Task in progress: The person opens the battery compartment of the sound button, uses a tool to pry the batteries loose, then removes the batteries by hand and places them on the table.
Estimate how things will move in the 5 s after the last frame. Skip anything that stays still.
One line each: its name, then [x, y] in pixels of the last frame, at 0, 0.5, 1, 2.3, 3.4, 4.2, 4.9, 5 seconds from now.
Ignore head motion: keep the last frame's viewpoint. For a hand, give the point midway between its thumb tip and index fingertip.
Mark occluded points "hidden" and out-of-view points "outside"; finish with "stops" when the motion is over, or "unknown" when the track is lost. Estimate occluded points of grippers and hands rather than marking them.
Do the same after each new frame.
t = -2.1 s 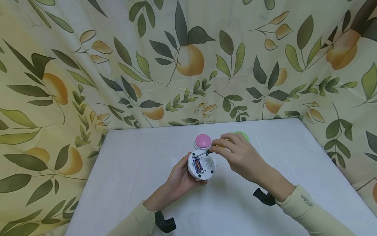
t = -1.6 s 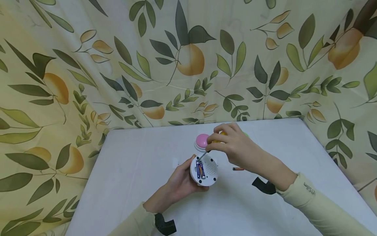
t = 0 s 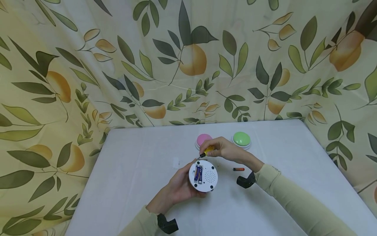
blue and white sound button: [203, 176] [199, 178] [183, 172] [177, 170] [177, 176] [176, 178] stops
yellow-handled screwdriver: [206, 152] [208, 154] [211, 174] [216, 186] [220, 185] stops
purple battery: [200, 174] [196, 177] [180, 171] [175, 171] [178, 177] stops
purple battery: [197, 174] [193, 176] [177, 172] [173, 174] [176, 180] stops
left hand: [209, 160] [204, 161] [188, 159] [176, 161] [179, 168] [176, 169] stops
right hand: [210, 153] [211, 152] [215, 174] [218, 182] [189, 180] [185, 181] stops

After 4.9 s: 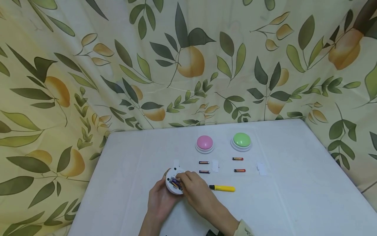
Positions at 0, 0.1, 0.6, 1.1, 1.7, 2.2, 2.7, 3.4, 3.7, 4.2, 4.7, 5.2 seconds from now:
blue and white sound button: [175, 181] [175, 181] [175, 181] [169, 178] [153, 175] [151, 175] [147, 175] [142, 175] [141, 176] [143, 177] [144, 178] [146, 179]
purple battery: [177, 182] [177, 181] [177, 181] [181, 174] [173, 161] [164, 162] stops
purple battery: [175, 185] [175, 185] [175, 184] [166, 181] [150, 178] [148, 179] [145, 179] [140, 179] [140, 179] [145, 179] [149, 179] [152, 178]
left hand: [175, 172] [176, 172] [176, 171] [167, 170] [151, 169] [149, 170] [145, 169] [139, 170] [139, 173] [142, 173] [142, 173] [145, 172]
right hand: [185, 181] [185, 181] [186, 181] [187, 175] [179, 162] [171, 162] [173, 163] [166, 164] [157, 172] [154, 181] [154, 181] [157, 180]

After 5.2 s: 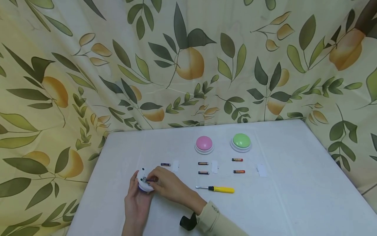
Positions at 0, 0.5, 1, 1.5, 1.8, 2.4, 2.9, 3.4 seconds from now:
blue and white sound button: [145, 180] [140, 179] [133, 180] [135, 174] [141, 166] [160, 150] [170, 143] [170, 144]
purple battery: [150, 180] [161, 172] [166, 171] stops
left hand: [144, 173] [135, 174] [130, 174] [139, 170] [150, 164] [170, 149] [177, 144] [177, 145]
right hand: [156, 181] [168, 173] [173, 171] [172, 172] [170, 165] [173, 149] [182, 142] [183, 144]

